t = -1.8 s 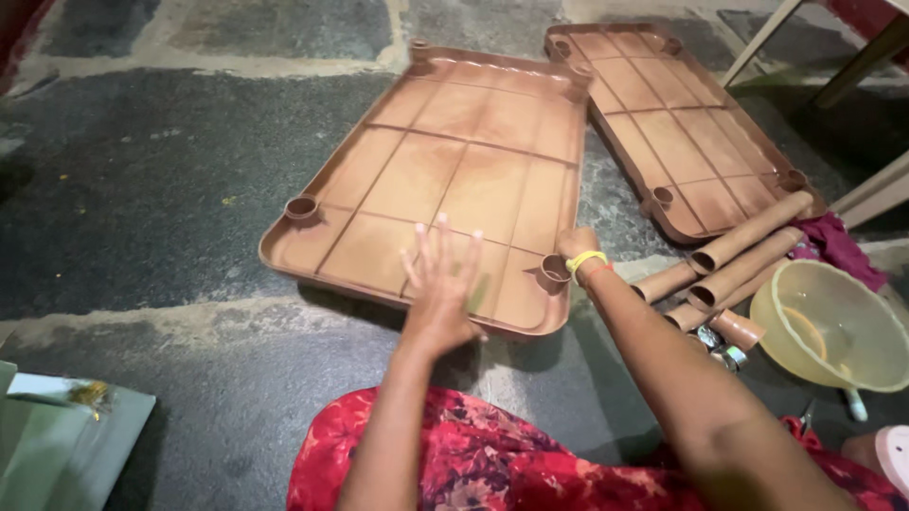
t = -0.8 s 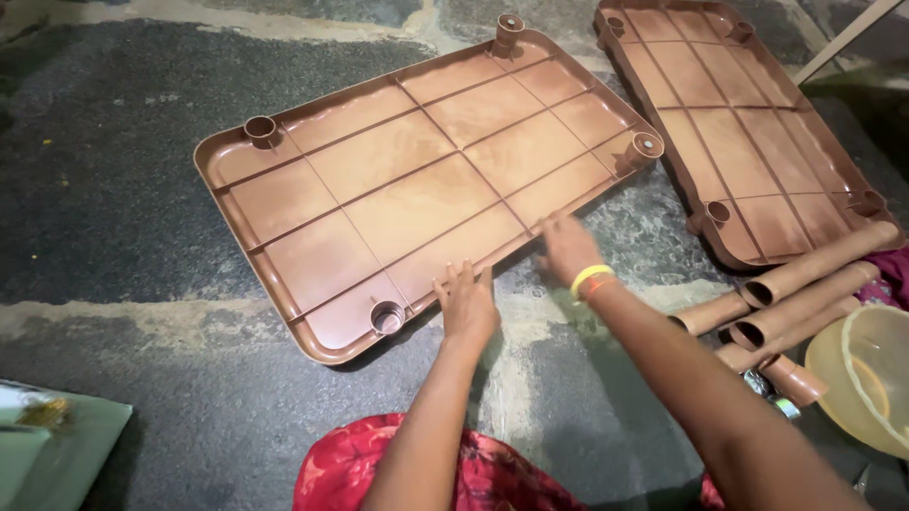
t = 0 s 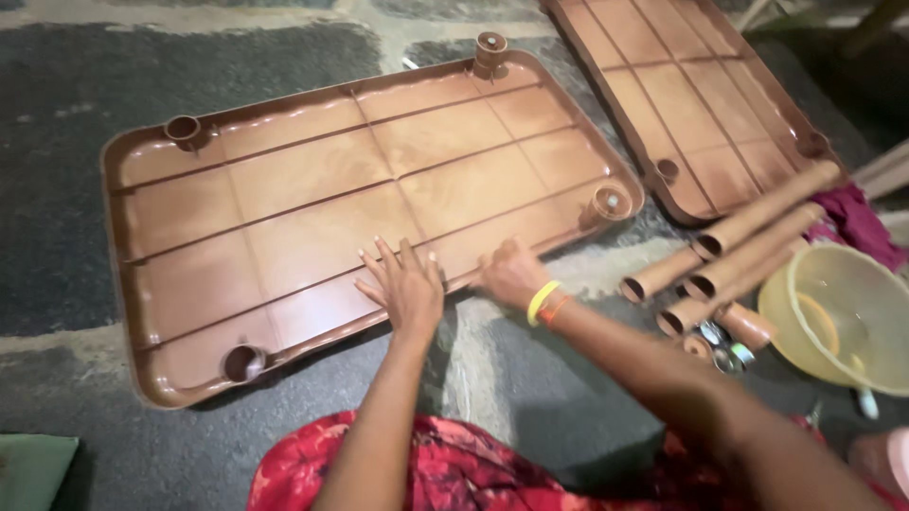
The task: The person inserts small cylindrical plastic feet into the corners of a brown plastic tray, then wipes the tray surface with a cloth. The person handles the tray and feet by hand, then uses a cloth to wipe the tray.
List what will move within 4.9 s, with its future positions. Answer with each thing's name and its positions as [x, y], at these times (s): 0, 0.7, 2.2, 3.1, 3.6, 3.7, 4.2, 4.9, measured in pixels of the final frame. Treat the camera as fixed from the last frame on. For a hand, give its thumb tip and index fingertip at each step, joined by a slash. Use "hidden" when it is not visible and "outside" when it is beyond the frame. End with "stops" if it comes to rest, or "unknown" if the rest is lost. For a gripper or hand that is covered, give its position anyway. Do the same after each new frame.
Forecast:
brown plastic tray: [372, 213] [345, 229] [349, 218] stops
small brown plastic foot: [608, 206] [608, 272] [624, 267] [608, 275] [619, 276] [622, 278] [617, 273] [609, 268]
left hand: [433, 262]/[400, 240] [562, 346]/[552, 277] [673, 272]/[671, 242] [638, 285]/[636, 266] [650, 286]/[650, 269] [651, 283]/[653, 266] [654, 273]/[656, 241] [645, 268]/[638, 247]
right hand: [475, 284]/[496, 269] [581, 275]/[641, 229] [607, 289]/[612, 267] [606, 289]/[613, 272] [611, 290]/[617, 268] [614, 289]/[618, 267] [618, 286]/[620, 261] [609, 289]/[615, 261]

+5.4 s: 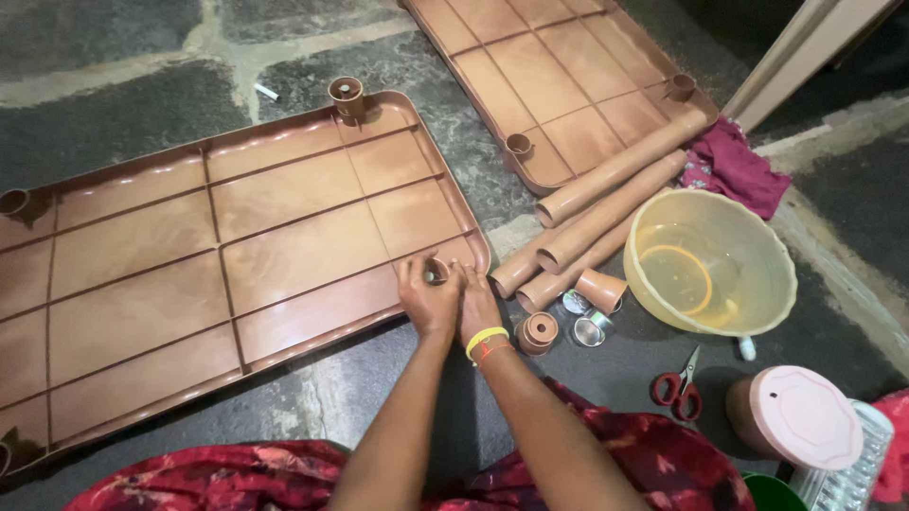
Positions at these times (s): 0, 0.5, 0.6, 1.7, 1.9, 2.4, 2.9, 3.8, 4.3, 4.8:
left hand: [454, 265]/[437, 253] [430, 345]/[374, 270] [425, 351]/[386, 271] [406, 338]/[394, 267] [404, 341]/[393, 266] [386, 330]/[394, 267] [385, 327]/[393, 266] [387, 331]/[395, 268] [387, 326]/[397, 268] [395, 327]/[397, 268]
right hand: [449, 293]/[446, 265] [470, 245]/[466, 236] [463, 236]/[451, 236] [406, 262]/[449, 239] [405, 277]/[431, 245] [410, 282]/[422, 260] [410, 281]/[436, 258] [412, 291]/[428, 258] [411, 290]/[446, 261] [409, 276]/[443, 251]

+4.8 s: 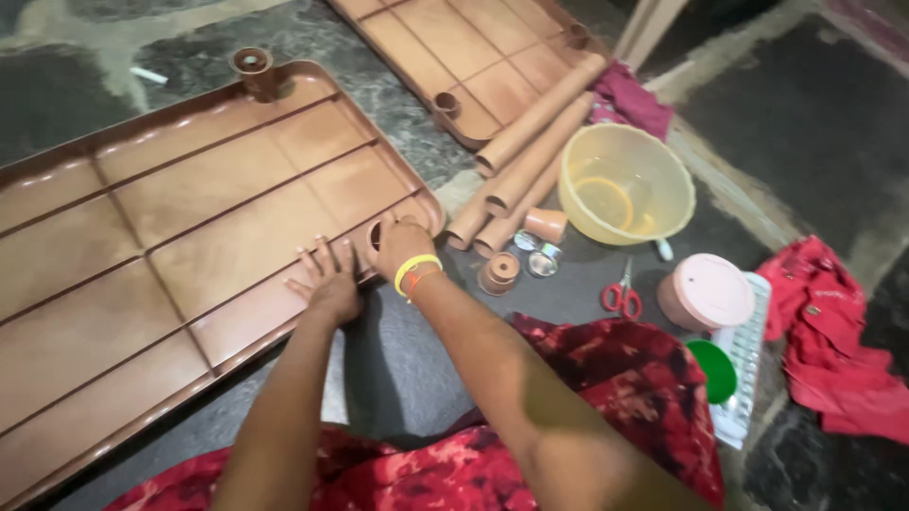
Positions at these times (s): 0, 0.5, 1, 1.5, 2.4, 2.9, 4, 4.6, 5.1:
small brown plastic foot: [384, 236] [379, 248] [385, 248] [396, 249] [390, 255] [391, 251] [385, 246] [394, 252] [525, 227]
left hand: [356, 303]/[347, 245] [399, 277]/[353, 217] [404, 248]/[384, 237] [408, 262]/[407, 240] [398, 268]/[392, 245] [397, 272]/[395, 239] [396, 253]/[361, 253] [390, 243]/[371, 254] [504, 274]/[468, 234]
right hand: [363, 248]/[391, 220] [407, 271]/[419, 243] [409, 262]/[417, 258] [409, 263]/[419, 257] [409, 265]/[421, 257] [413, 260]/[421, 255] [417, 260]/[423, 257] [409, 257]/[414, 248] [508, 237]/[525, 212]

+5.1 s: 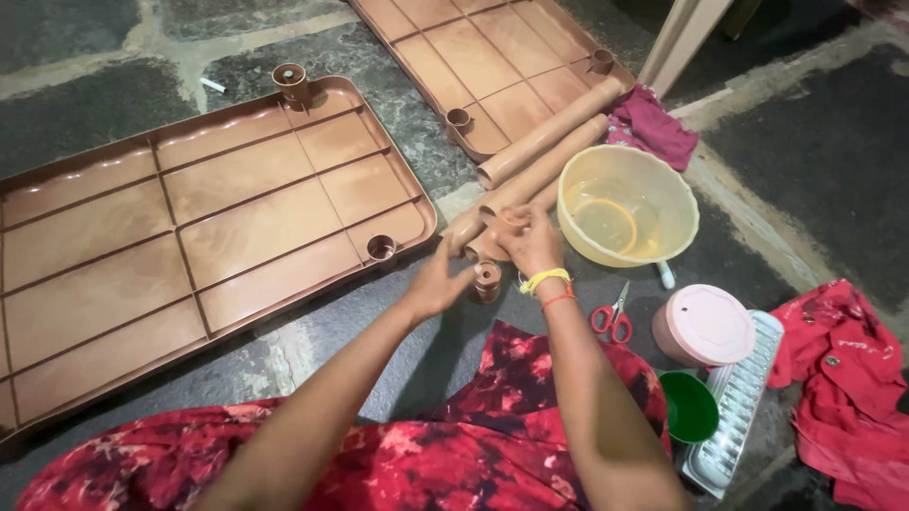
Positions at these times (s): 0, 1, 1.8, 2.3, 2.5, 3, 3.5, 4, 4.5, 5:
brown plastic tray: [182, 238] [182, 238] [170, 230] [176, 178] [169, 181] [141, 174] [142, 175] [151, 190] [229, 178] [232, 188]
small brown plastic foot: [508, 226] [521, 260] stops
small brown plastic foot: [291, 82] [291, 82] [291, 82] [291, 82] [291, 82] [291, 82] [291, 82] [291, 82] [291, 82] [424, 248]
left hand: [479, 267]/[451, 227] [372, 296]/[344, 251] [340, 275]/[332, 264] [272, 248]/[273, 262] [292, 251]/[291, 258] [368, 286]/[343, 234] [320, 310]/[342, 262] [180, 379]/[230, 349] [207, 349]/[218, 341] [380, 326]/[354, 267]
right hand: [490, 233]/[509, 211] [396, 247]/[403, 223] [418, 182]/[429, 179] [409, 233]/[421, 227] [388, 257]/[406, 255] [364, 218]/[357, 194] [365, 236]/[381, 210] [273, 325]/[312, 301] [267, 358]/[296, 347] [362, 269]/[396, 224]

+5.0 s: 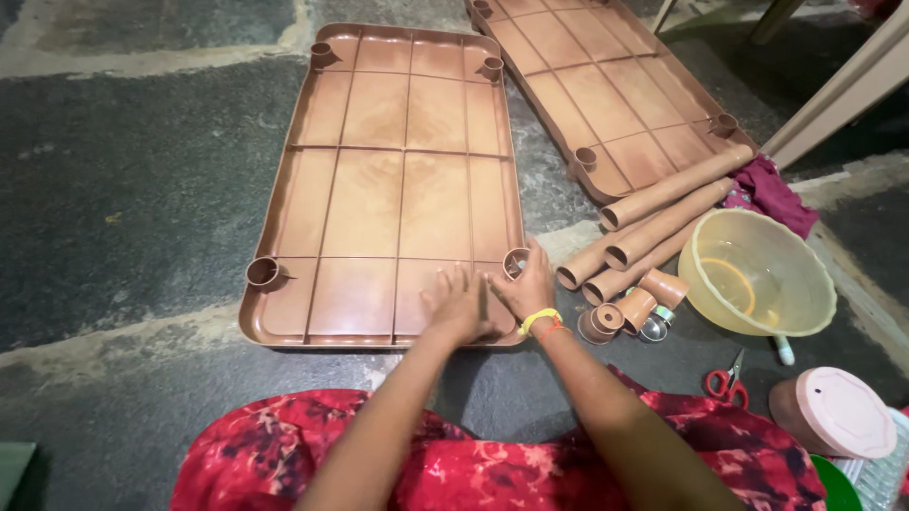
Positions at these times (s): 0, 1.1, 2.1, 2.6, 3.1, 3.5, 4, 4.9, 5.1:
left hand: [497, 333]/[475, 272] [503, 312]/[474, 265] [524, 280]/[529, 255] [537, 281]/[538, 257] [530, 268]/[525, 251] [524, 270]/[488, 220] [508, 338]/[464, 256] [499, 341]/[465, 253] [498, 342]/[464, 255]
right hand: [489, 275]/[529, 238] [515, 282]/[548, 251] [512, 296]/[509, 294] [502, 299]/[506, 302] [509, 296]/[509, 299] [524, 263]/[528, 252] [485, 271]/[535, 224] [491, 264]/[517, 238] [496, 270]/[514, 246]

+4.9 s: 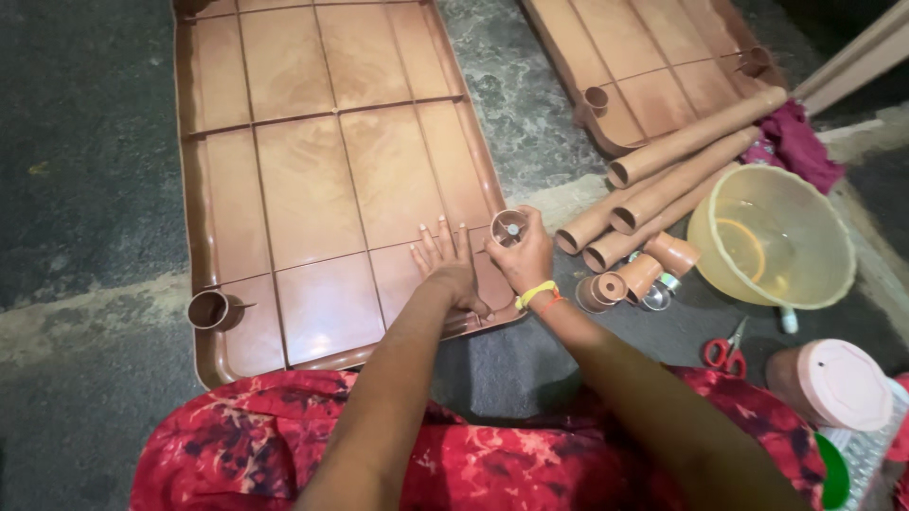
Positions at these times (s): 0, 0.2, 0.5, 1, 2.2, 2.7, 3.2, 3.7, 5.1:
left hand: [489, 320]/[457, 222] [488, 320]/[455, 224] [489, 321]/[452, 224] [491, 319]/[452, 226] [494, 321]/[453, 224] [494, 323]/[456, 227] [496, 320]/[458, 223] [496, 320]/[459, 222] [514, 154]/[536, 180]
right hand: [485, 238]/[515, 209] [490, 244]/[511, 219] [518, 228]/[524, 221] [498, 250]/[504, 237] [504, 245]/[518, 237] [493, 240]/[496, 228] [533, 192]/[502, 199] [514, 193]/[509, 198] [523, 244]/[536, 229]

